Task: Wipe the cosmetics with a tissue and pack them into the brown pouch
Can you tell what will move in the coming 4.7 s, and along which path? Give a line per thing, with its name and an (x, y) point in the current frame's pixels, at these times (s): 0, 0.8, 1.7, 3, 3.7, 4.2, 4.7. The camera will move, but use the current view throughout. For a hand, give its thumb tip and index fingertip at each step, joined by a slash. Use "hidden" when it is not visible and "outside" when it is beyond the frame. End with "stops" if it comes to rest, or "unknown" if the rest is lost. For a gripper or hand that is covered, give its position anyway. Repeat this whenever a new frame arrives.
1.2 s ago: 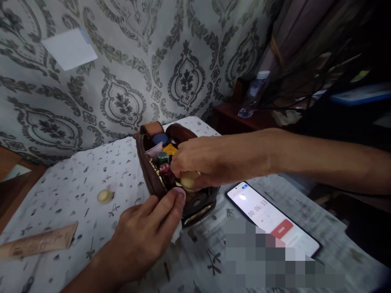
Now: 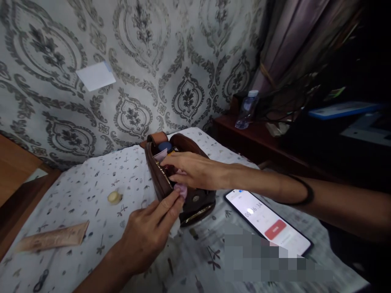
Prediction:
small jar with yellow lid: (114, 198) (114, 198) (114, 198) (137, 232) (136, 249) (136, 250) (170, 166)
white tissue: (174, 229) hidden (93, 200) (110, 239) (118, 252) (124, 258) hidden
left hand: (167, 214)/(183, 198) (131, 242)/(158, 220) (91, 193)/(95, 188) (112, 225)/(114, 229) (115, 241)/(129, 244) (124, 240)/(133, 231) unknown
right hand: (172, 176)/(161, 171) (173, 169)/(160, 161) (170, 159)/(163, 155) (117, 274)/(124, 232) outside/(121, 254) (127, 273)/(122, 256) (161, 191)/(163, 173)

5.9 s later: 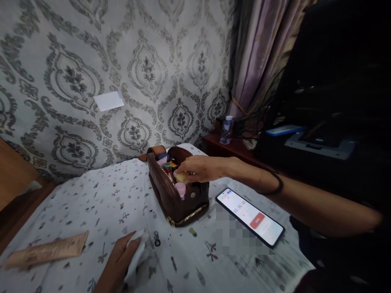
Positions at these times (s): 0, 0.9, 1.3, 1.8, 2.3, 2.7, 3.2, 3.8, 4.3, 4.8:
white tissue: (137, 254) (137, 256) (136, 256) (137, 257) (132, 243) (126, 256) (117, 275) outside (74, 274) (94, 279)
beige cosmetic tube with dark cap: (45, 251) (45, 251) (45, 251) (45, 251) (45, 251) (49, 257) (79, 255) (121, 252) (122, 255) (126, 251)
left hand: (142, 233)/(146, 248) (141, 235)/(146, 241) (143, 236)/(146, 250) (143, 237)/(146, 245) (132, 236)/(128, 248) (40, 253)/(54, 235) unknown
right hand: (184, 179)/(182, 181) (186, 182)/(179, 176) (187, 184)/(177, 179) (186, 183)/(171, 176) (175, 185)/(167, 179) (149, 256)/(143, 260) (125, 292)/(118, 285) (120, 271)/(121, 241) (137, 271)/(131, 239) (150, 257)/(142, 233)

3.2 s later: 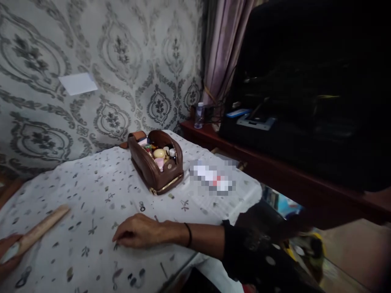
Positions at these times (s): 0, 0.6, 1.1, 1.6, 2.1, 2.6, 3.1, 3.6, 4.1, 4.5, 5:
white tissue: (111, 233) (102, 253) (69, 243) (90, 241) (138, 206) (93, 214) (91, 218) (73, 228) (86, 215) (131, 209) (131, 208)
beige cosmetic tube with dark cap: (70, 228) (112, 216) (112, 220) (116, 217) (111, 216) (117, 216) (114, 220) (109, 216) (113, 217) (91, 219) (93, 214)
right hand: (119, 244)/(112, 242) (113, 229)/(110, 210) (128, 230)/(120, 209) (138, 219)/(130, 203) (139, 217)/(133, 190) (137, 217)/(130, 208) (137, 220)/(129, 212) (136, 218)/(128, 209) (135, 219)/(130, 212) (149, 181)/(145, 181) (161, 154)/(153, 154)

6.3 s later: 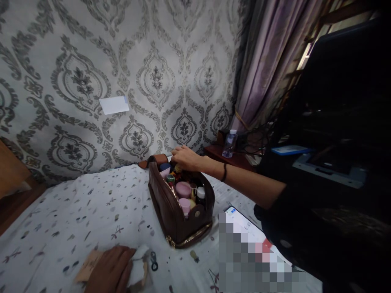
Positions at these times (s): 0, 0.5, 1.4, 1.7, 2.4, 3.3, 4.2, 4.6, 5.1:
white tissue: (138, 265) (138, 266) (138, 266) (138, 266) (138, 266) (136, 267) (123, 265) (126, 269) (98, 255)
beige cosmetic tube with dark cap: (92, 265) (91, 266) (91, 265) (90, 265) (90, 266) (88, 271) (117, 278) (117, 276) (115, 273)
left hand: (128, 266)/(136, 252) (128, 268)/(137, 253) (128, 267)/(136, 252) (128, 267)/(136, 252) (128, 265)/(135, 251) (128, 263)/(134, 253) (117, 268)/(126, 252) (120, 275)/(123, 264) (89, 261)/(96, 257)
right hand: (177, 164)/(174, 163) (176, 163)/(176, 164) (176, 168)/(172, 166) (170, 171)/(163, 172) (162, 174)/(157, 171) (176, 171)/(170, 170) (133, 287)/(134, 270) (133, 287)/(136, 277) (131, 283)/(133, 270)

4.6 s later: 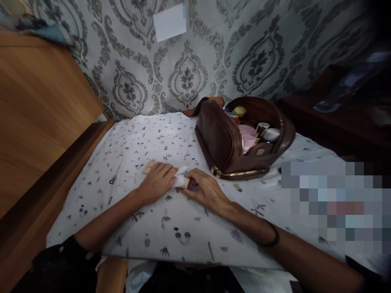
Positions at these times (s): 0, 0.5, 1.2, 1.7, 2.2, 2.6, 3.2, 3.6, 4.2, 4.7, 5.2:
white tissue: (180, 177) (158, 165) (166, 161) (161, 170) (145, 175) (134, 177) (163, 188) (132, 186) (176, 194) (138, 192) (134, 176)
beige cosmetic tube with dark cap: (173, 178) (172, 177) (174, 177) (172, 180) (167, 183) (164, 185) (172, 190) (163, 189) (169, 194) (163, 195) (165, 187)
left hand: (176, 177)/(176, 174) (153, 165)/(156, 166) (163, 163)/(162, 166) (160, 169)/(157, 171) (146, 180)/(143, 177) (134, 182)/(130, 180) (163, 191)/(163, 178) (121, 192)/(132, 184) (179, 204)/(171, 189) (143, 199)/(132, 194) (139, 177)/(130, 181)
right hand: (184, 188)/(186, 183) (184, 185)/(185, 180) (186, 186)/(184, 170) (186, 190)/(183, 165) (182, 192)/(181, 183) (182, 194)/(182, 185) (182, 195)/(183, 190) (178, 199)/(182, 193) (181, 200)/(183, 196) (179, 201)/(176, 190) (182, 193)/(180, 184)

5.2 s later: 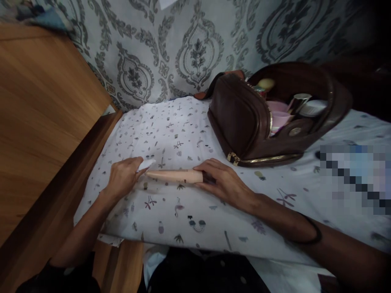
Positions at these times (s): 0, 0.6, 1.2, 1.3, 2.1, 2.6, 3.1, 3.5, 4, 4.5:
white tissue: (145, 165) (185, 182) (149, 185) (145, 186) (155, 189) (152, 176) (198, 191) (155, 192) (133, 154) hidden
beige cosmetic tube with dark cap: (177, 176) (194, 179) (176, 181) (176, 182) (178, 184) (177, 181) (178, 184) (179, 186) (176, 159) (182, 143)
left hand: (149, 166)/(141, 170) (186, 186)/(178, 174) (130, 188)/(143, 185) (125, 186)/(137, 184) (158, 192)/(150, 186) (152, 176)/(146, 185) (197, 197)/(186, 187) (149, 195)/(152, 192) (140, 151)/(141, 156) unknown
right hand: (195, 182)/(192, 173) (198, 183)/(195, 177) (193, 187)/(195, 182) (193, 188)/(195, 180) (196, 187)/(191, 180) (195, 187)/(192, 173) (201, 188)/(192, 185) (194, 191)/(190, 178) (202, 168)/(201, 163) (209, 161)/(204, 163)

